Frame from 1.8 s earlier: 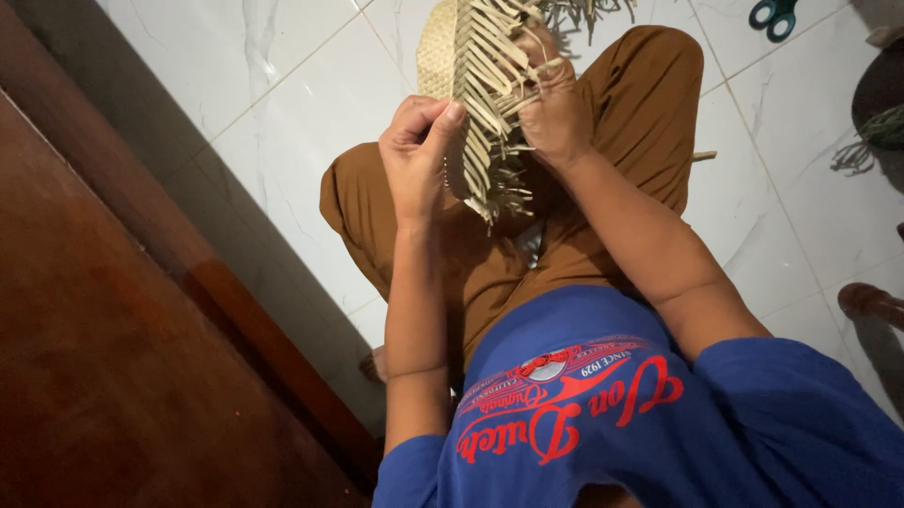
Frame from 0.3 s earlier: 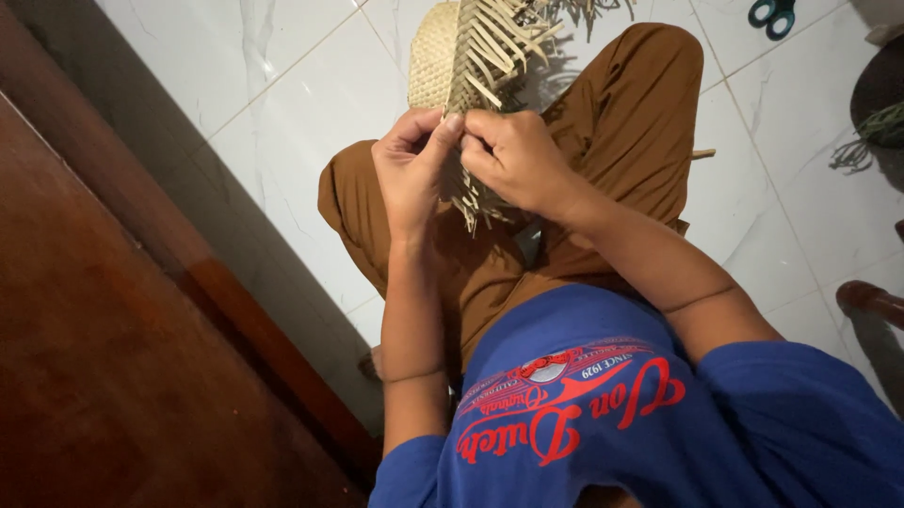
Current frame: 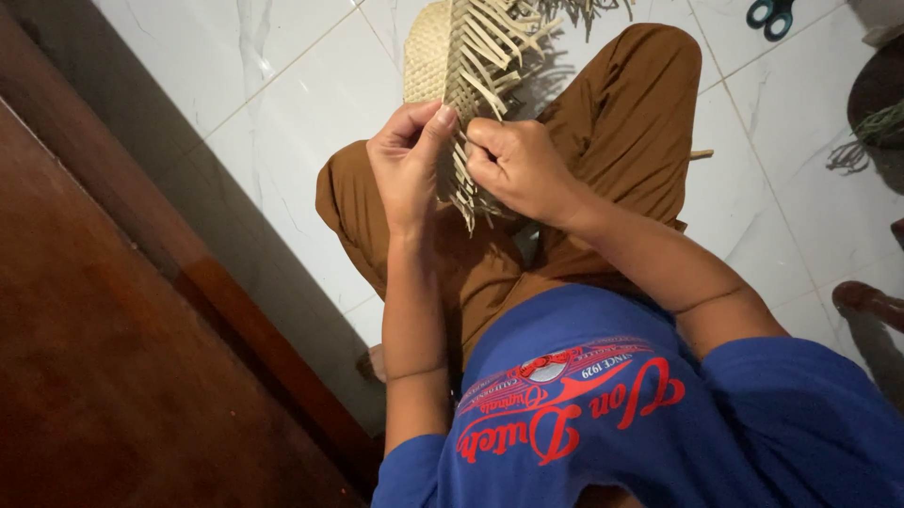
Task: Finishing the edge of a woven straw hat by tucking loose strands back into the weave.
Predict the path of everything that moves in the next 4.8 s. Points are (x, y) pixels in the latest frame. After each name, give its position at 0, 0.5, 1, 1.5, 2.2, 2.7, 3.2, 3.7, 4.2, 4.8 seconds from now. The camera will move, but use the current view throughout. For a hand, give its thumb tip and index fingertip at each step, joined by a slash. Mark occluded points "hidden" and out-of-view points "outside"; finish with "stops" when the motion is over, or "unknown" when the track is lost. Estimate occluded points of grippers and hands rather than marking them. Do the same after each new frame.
left hand: (453, 108)/(451, 109) (465, 118)/(459, 116) (432, 110)/(443, 92) (451, 117)/(447, 105) (464, 118)/(459, 112) (428, 103)/(437, 84) (446, 117)/(448, 89) (456, 107)/(452, 105) (469, 118)/(459, 92) (464, 115)/(455, 110)
right hand: (464, 148)/(482, 165) (462, 144)/(481, 157) (462, 133)/(474, 145) (472, 147)/(478, 148) (458, 141)/(483, 150) (495, 110)/(499, 93) (472, 126)/(478, 133) (466, 148)/(483, 159) (461, 135)/(471, 137) (467, 148)/(488, 152)

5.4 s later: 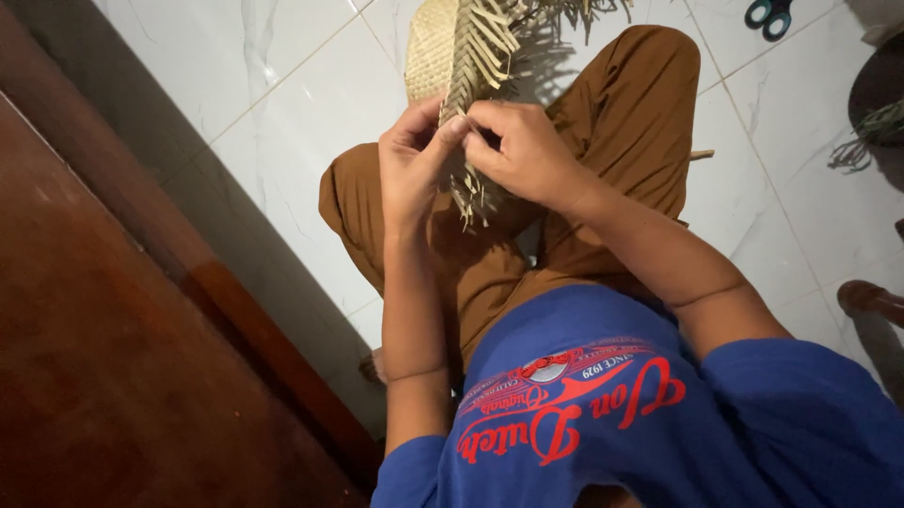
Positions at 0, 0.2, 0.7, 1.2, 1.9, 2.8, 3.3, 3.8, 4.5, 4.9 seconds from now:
left hand: (460, 124)/(452, 96) (454, 119)/(450, 106) (435, 104)/(451, 104) (456, 122)/(456, 92) (454, 104)/(451, 105) (448, 117)/(445, 107) (420, 101)/(439, 98) (447, 120)/(444, 109) (455, 123)/(444, 102) (449, 102)/(444, 105)
right hand: (471, 138)/(477, 141) (472, 148)/(471, 147) (505, 111)/(503, 96) (473, 142)/(481, 144) (489, 143)/(502, 148) (476, 148)/(486, 157) (485, 130)/(488, 130) (469, 139)/(477, 145) (460, 141)/(469, 143) (464, 147)/(481, 158)

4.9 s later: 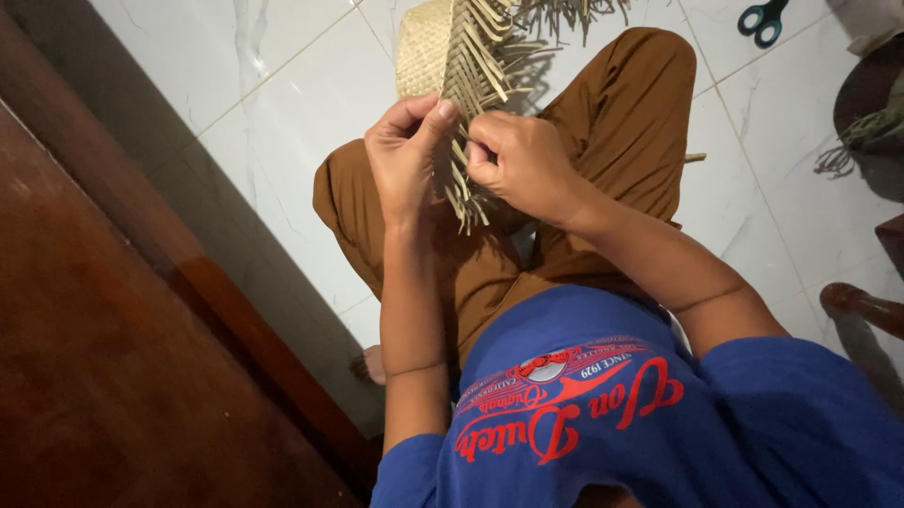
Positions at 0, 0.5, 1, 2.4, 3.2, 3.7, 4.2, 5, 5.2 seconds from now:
woven straw hat with fringed brim: (465, 76) (463, 73) (462, 75) (456, 69) (479, 67) (484, 62) (482, 50) (486, 60) (481, 58)
left hand: (454, 100)/(448, 103) (458, 119)/(454, 98) (437, 102)/(439, 92) (413, 98)/(429, 79) (451, 97)/(454, 100) (459, 102)/(456, 73) (470, 107)/(456, 74) (463, 94)/(458, 91) (444, 92)/(453, 86)
right hand: (468, 146)/(485, 157) (475, 130)/(486, 131) (497, 128)/(502, 131) (460, 129)/(471, 127) (499, 139)/(504, 141) (481, 134)/(485, 132) (469, 120)/(484, 120) (487, 128)/(497, 128) (510, 99)/(515, 93)

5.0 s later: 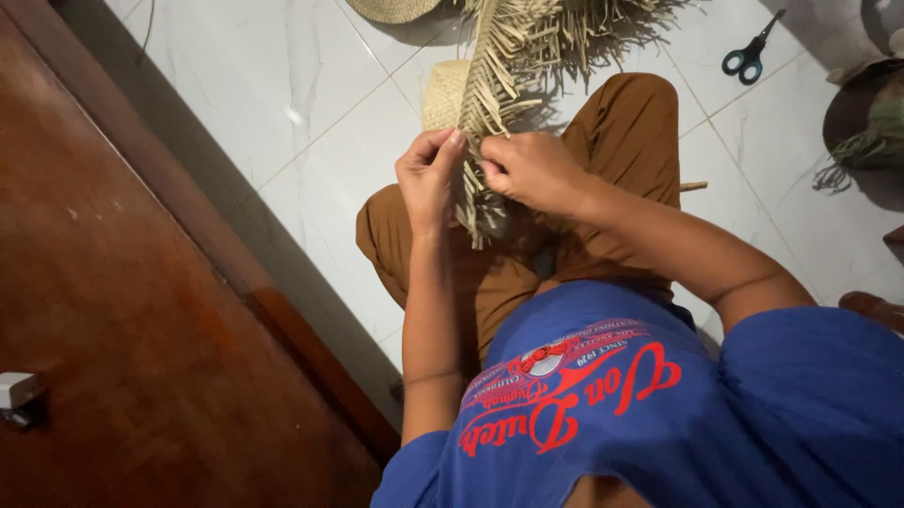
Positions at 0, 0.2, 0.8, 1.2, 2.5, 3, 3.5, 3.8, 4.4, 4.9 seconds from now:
left hand: (464, 135)/(460, 132) (447, 135)/(456, 129) (474, 138)/(470, 140) (469, 132)/(470, 134) (444, 134)/(454, 120) (450, 135)/(450, 125) (458, 144)/(456, 129) (453, 138)/(451, 128) (457, 143)/(454, 128) (439, 129)/(450, 127)
right hand: (488, 163)/(498, 162) (503, 136)/(508, 130) (472, 161)/(489, 165) (503, 163)/(516, 164) (471, 159)/(481, 161) (481, 166)/(487, 174) (469, 158)/(477, 160) (473, 165)/(481, 171) (469, 158)/(476, 160) (478, 155)/(484, 165)

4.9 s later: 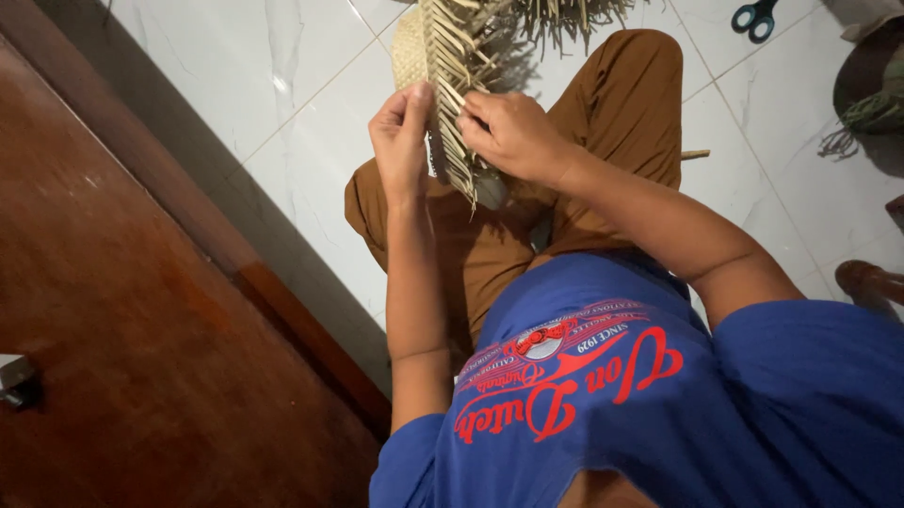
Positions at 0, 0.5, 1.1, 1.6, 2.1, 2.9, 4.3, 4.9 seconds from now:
left hand: (422, 92)/(434, 89) (439, 104)/(436, 93) (410, 92)/(430, 85) (418, 97)/(426, 79) (437, 107)/(430, 96) (407, 91)/(430, 91) (447, 112)/(443, 105) (430, 99)/(441, 99)
right hand: (466, 119)/(473, 131) (462, 128)/(475, 135) (460, 134)/(462, 132) (440, 129)/(456, 127) (455, 118)/(461, 126) (456, 130)/(477, 135) (459, 122)/(467, 128) (467, 121)/(485, 133)

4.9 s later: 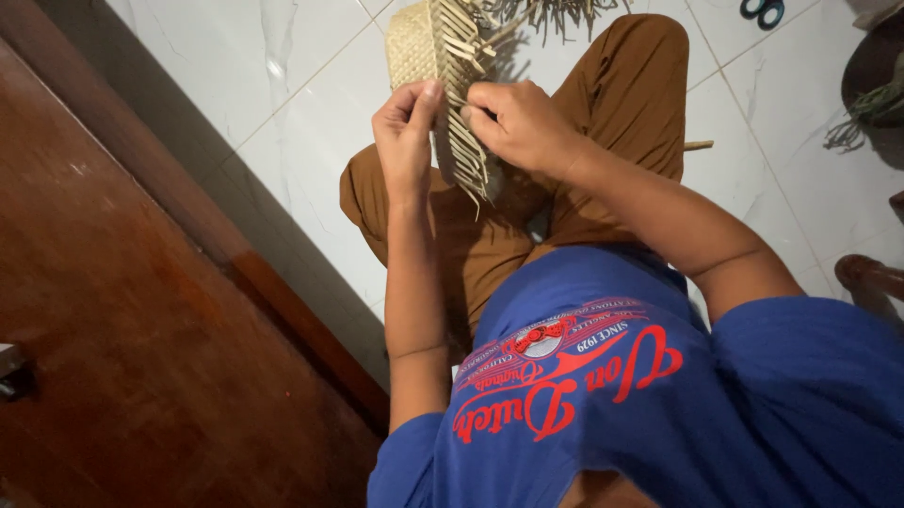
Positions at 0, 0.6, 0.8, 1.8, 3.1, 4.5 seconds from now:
right hand: (470, 114)/(488, 127) (468, 119)/(480, 131) (474, 119)/(489, 131) (458, 111)/(473, 123) (460, 114)/(466, 112) (448, 102)/(455, 108)

